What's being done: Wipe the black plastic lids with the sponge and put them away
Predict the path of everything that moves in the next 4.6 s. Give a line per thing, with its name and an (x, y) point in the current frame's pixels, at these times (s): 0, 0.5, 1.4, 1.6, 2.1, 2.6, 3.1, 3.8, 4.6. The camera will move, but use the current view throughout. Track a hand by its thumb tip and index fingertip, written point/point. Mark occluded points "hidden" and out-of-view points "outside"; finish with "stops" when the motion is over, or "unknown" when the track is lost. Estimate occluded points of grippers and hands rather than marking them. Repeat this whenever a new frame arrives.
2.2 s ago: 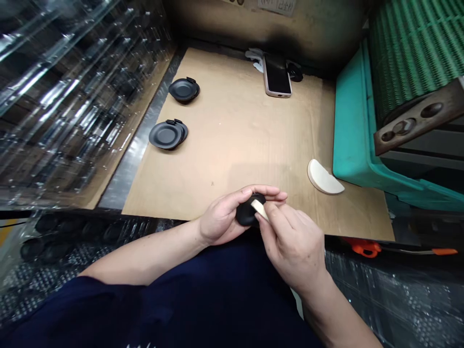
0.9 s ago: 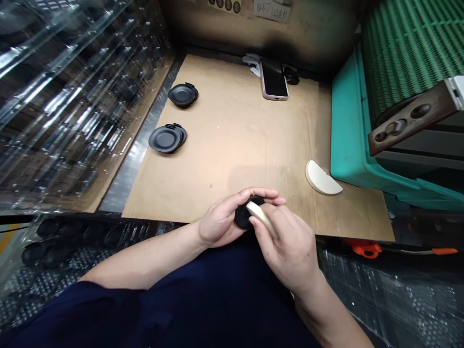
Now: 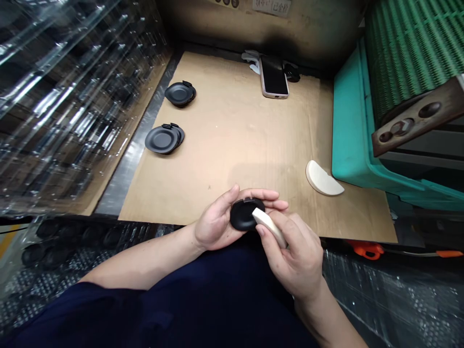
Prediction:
black oval plastic lid: (245, 215) (245, 212) (250, 212) (250, 212) (252, 212) (257, 210) (258, 211) (247, 208) (242, 207)
cream half-round sponge: (269, 226) (253, 224) (253, 225) (247, 227) (248, 231) (253, 232) (254, 233) (238, 223) (245, 220)
left hand: (238, 184)/(277, 196) (240, 185)/(277, 200) (241, 184)/(279, 210) (239, 185)/(277, 211) (241, 188)/(277, 212) (252, 200)/(277, 211) (253, 203)/(277, 212) (231, 179)/(270, 204) (225, 177)/(263, 202)
right hand: (264, 227)/(263, 213) (252, 228)/(250, 215) (252, 228)/(250, 217) (248, 232)/(247, 220) (247, 235)/(247, 226) (248, 232)/(248, 224) (248, 232)/(249, 222) (245, 226)/(243, 215) (243, 225)/(243, 219)

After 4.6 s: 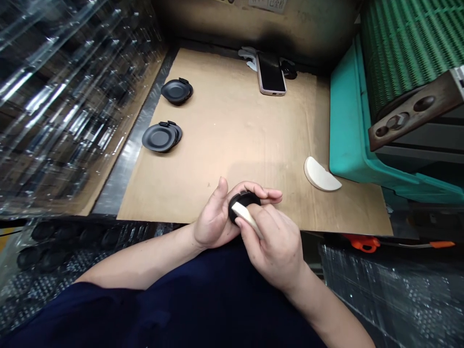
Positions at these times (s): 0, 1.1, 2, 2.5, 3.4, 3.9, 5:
black oval plastic lid: (243, 204) (243, 206) (244, 205) (244, 208) (245, 214) stops
cream half-round sponge: (246, 217) (263, 217) (245, 231) (241, 240) (272, 235) (253, 213) (257, 214)
left hand: (225, 174)/(264, 199) (244, 190)/(266, 189) (241, 184)/(265, 190) (241, 184)/(266, 193) (230, 179)/(273, 200) (244, 191)/(276, 193) (247, 192)/(275, 194)
right hand: (244, 222)/(243, 216) (259, 219)/(258, 213) (247, 232)/(246, 225) (240, 244)/(234, 228) (264, 236)/(265, 230) (255, 222)/(253, 214) (257, 221)/(254, 217)

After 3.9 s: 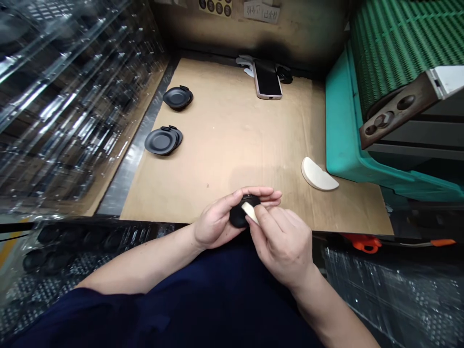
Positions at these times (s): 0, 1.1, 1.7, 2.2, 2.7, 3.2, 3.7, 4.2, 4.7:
cream half-round sponge: (250, 212) (253, 213) (255, 212) (251, 218) (250, 215) (239, 225) (239, 228) (235, 241) (260, 217)
left hand: (241, 190)/(271, 191) (243, 191)/(271, 193) (234, 180)/(268, 196) (229, 178)/(266, 197) (232, 181)/(267, 203) (232, 179)/(270, 202) (234, 177)/(271, 201) (230, 176)/(266, 198) (241, 187)/(265, 191)
right hand: (252, 221)/(249, 212) (253, 219)/(251, 216) (253, 214)/(253, 208) (247, 221)/(245, 215) (247, 218)/(247, 210) (242, 230)/(240, 224) (245, 233)/(242, 224) (241, 247)/(237, 238) (258, 225)/(257, 216)

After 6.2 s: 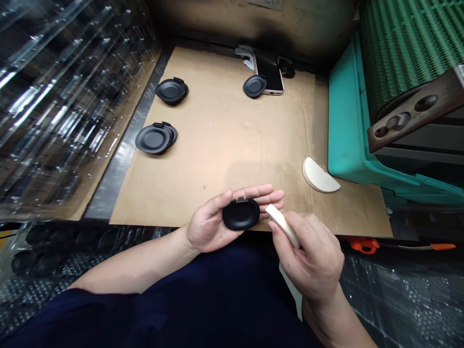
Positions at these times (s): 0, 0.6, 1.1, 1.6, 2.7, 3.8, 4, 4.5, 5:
black oval plastic lid: (241, 214) (243, 211) (241, 213) (240, 211) (250, 213) (219, 212) (213, 187) (211, 175) (197, 177)
cream half-round sponge: (282, 224) (265, 215) (281, 215) (259, 233) (222, 276) (282, 193) stops
cream half-round sponge: (319, 176) (319, 176) (319, 176) (319, 176) (319, 176) (312, 169) (311, 171) (333, 184) (325, 194)
left hand: (234, 188)/(273, 188) (240, 190)/(270, 187) (234, 187)/(269, 186) (222, 177)/(271, 191) (220, 179)/(265, 210) (212, 182)/(251, 191) (227, 195)/(218, 135) (230, 188)/(217, 140) (208, 185)/(207, 157)
right hand: (275, 224)/(278, 215) (271, 222)/(270, 216) (275, 219)/(274, 213) (259, 231)/(258, 227) (221, 264)/(206, 240) (311, 194)/(312, 175) (313, 188)/(317, 172) (340, 193)/(340, 175) (336, 193)/(324, 189)

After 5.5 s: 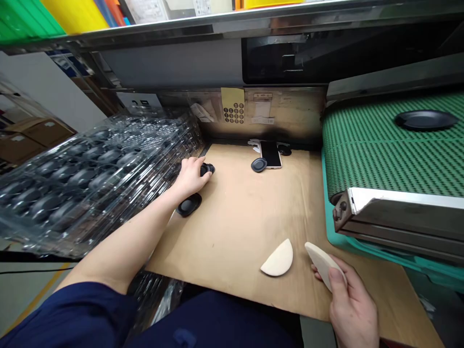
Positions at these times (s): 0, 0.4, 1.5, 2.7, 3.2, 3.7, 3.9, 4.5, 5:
black oval plastic lid: (205, 169) (208, 170) hidden (204, 179) stops
cream half-round sponge: (324, 265) (311, 273) (318, 279) (238, 278) (244, 272) (235, 271) (230, 277) (229, 277) (227, 270)
black oval plastic lid: (425, 120) (425, 120) (422, 113) (240, 271) (238, 270) (237, 269) (239, 267) (238, 265) (236, 261)
left hand: (211, 172)/(206, 158) (214, 176)/(205, 160) (421, 125)/(419, 93) (240, 249)/(267, 250) (236, 253)/(260, 250) (228, 239)/(252, 266) (226, 238)/(253, 266) (223, 237)/(248, 261) (226, 241)/(245, 255)
right hand: (329, 268)/(324, 259) (305, 276)/(301, 257) (317, 283)/(303, 253) (248, 286)/(244, 274) (247, 282)/(245, 275) (240, 284)/(236, 276) (239, 284)/(234, 279) (237, 285)/(232, 282) (235, 281)/(231, 280)

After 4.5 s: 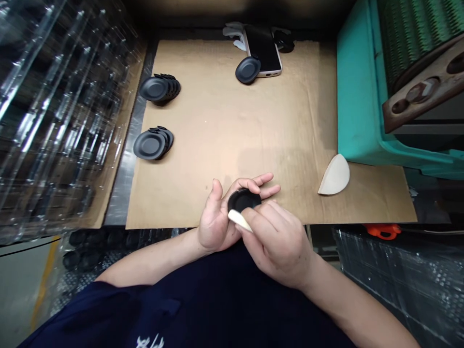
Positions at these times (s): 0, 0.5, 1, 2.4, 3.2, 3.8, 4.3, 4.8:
cream half-round sponge: (240, 220) (235, 213) (258, 214) (279, 218) (260, 205) (277, 225) (242, 241) (298, 198)
left hand: (216, 175)/(257, 195) (222, 180)/(251, 190) (235, 180)/(262, 179) (238, 185)/(274, 179) (245, 187)/(274, 183) (224, 172)/(274, 181) (230, 176)/(265, 192) (254, 221)/(237, 169)
right hand: (247, 221)/(239, 220) (244, 219)/(238, 218) (260, 217)/(256, 212) (280, 218)/(278, 209) (269, 209)/(260, 201) (271, 224)/(267, 214) (249, 240)/(236, 234) (289, 195)/(291, 190)

